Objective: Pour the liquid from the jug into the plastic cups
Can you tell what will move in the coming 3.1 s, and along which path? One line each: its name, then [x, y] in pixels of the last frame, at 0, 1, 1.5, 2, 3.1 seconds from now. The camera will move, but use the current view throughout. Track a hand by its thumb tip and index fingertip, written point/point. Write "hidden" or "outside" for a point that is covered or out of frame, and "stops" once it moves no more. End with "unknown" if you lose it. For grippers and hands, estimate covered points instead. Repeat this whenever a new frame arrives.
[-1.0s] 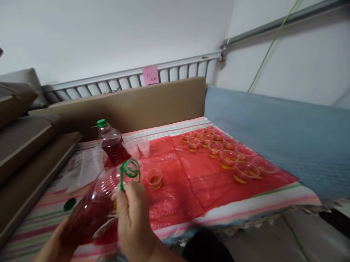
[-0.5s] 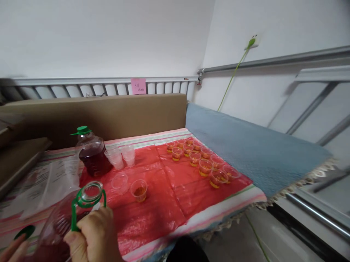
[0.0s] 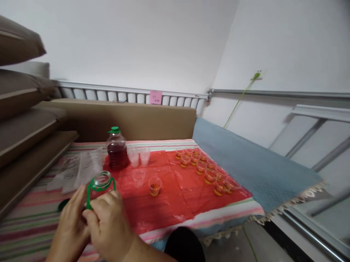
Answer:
open plastic jug with green handle: [97, 207] [90, 208] stops
clear plastic cup: [155, 186] [164, 182] [192, 171] stops
clear plastic cup: [138, 178] [138, 178] [138, 178] [138, 178] [146, 189]
right hand: [84, 213]/[86, 216] [166, 185]/[164, 187] [193, 173]/[191, 175] [193, 172]/[193, 171] [150, 191]/[149, 192]

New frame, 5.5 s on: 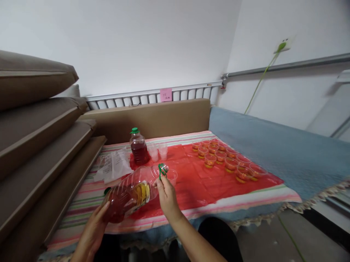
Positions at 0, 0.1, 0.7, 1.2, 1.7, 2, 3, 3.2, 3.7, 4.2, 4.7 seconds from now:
left hand: [113, 199]/[116, 199] [112, 200]/[116, 200] [111, 199]/[111, 197] [113, 196]/[112, 194] [115, 194]/[114, 191] [116, 191]/[114, 190] [116, 189]/[113, 187] [114, 188]/[112, 187] stops
right hand: [159, 179]/[155, 185] [159, 180]/[155, 184] [158, 177]/[156, 183] [160, 176]/[157, 180] [162, 174]/[159, 178] stops

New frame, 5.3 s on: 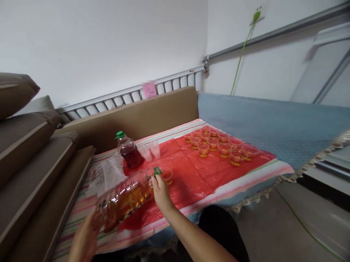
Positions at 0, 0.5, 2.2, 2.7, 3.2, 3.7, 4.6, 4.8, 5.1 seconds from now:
clear plastic cup: [167, 176] [167, 176] [211, 160] [214, 157] [208, 161] hidden hidden hidden hidden
clear plastic cup: [155, 151] [155, 151] [155, 151] [155, 151] [155, 151] [155, 152] [162, 161] [161, 162] [164, 173]
right hand: [152, 176]/[150, 182] [133, 186]/[132, 195] [211, 161]/[209, 162] [215, 159]/[213, 160] [177, 158]/[176, 154] [156, 152]/[156, 150] [169, 155]/[168, 155] [168, 153]/[168, 153] [161, 155]/[164, 154]

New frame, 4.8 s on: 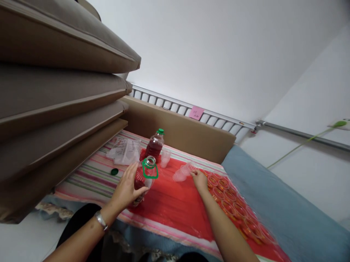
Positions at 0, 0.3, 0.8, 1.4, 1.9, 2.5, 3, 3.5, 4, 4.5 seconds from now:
clear plastic cup: hidden [188, 163] [165, 188] [161, 185] stops
clear plastic cup: hidden hidden hidden [186, 182] [166, 197] stops
clear plastic cup: [180, 175] [183, 186] [183, 186] [183, 186] [181, 207] [185, 206] [183, 203] stops
clear plastic cup: hidden hidden hidden [180, 186] [180, 186] [180, 186] [180, 186] [174, 179] [170, 178] [170, 178]
right hand: [192, 172]/[190, 172] [190, 170]/[191, 171] [172, 193]/[169, 191] [183, 189]/[181, 188] [180, 209]/[177, 196] [194, 206]/[190, 203] [189, 193]/[190, 189] [181, 176]/[179, 174] [173, 171]/[175, 170] [173, 171]/[175, 171]

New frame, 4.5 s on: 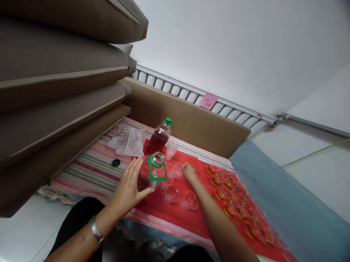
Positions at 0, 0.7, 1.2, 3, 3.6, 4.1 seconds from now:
open plastic jug with green handle: [150, 175] [150, 175] [150, 175] [162, 184] [142, 194] [134, 192]
clear plastic cup: [178, 171] [193, 178] [188, 180] stops
left hand: [150, 186]/[143, 159] [149, 184]/[143, 160] [150, 186]/[144, 160] [126, 180]/[133, 181] [104, 186]/[108, 185] [96, 186]/[95, 186]
right hand: [180, 166]/[181, 165] [199, 171]/[200, 171] [200, 175]/[197, 172] [210, 213]/[198, 216] [179, 207]/[174, 216] [169, 205]/[161, 211]

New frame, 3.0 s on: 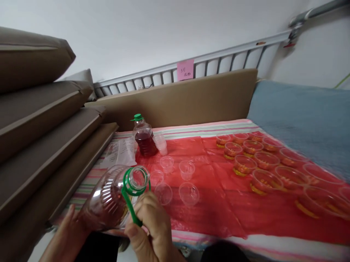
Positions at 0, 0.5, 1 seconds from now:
open plastic jug with green handle: [111, 198] [105, 213] [98, 214]
left hand: [81, 206]/[103, 201] [71, 218]/[83, 213] [60, 222]/[64, 221]
right hand: [129, 229]/[130, 234] [129, 221]/[125, 236] [128, 219]/[121, 230]

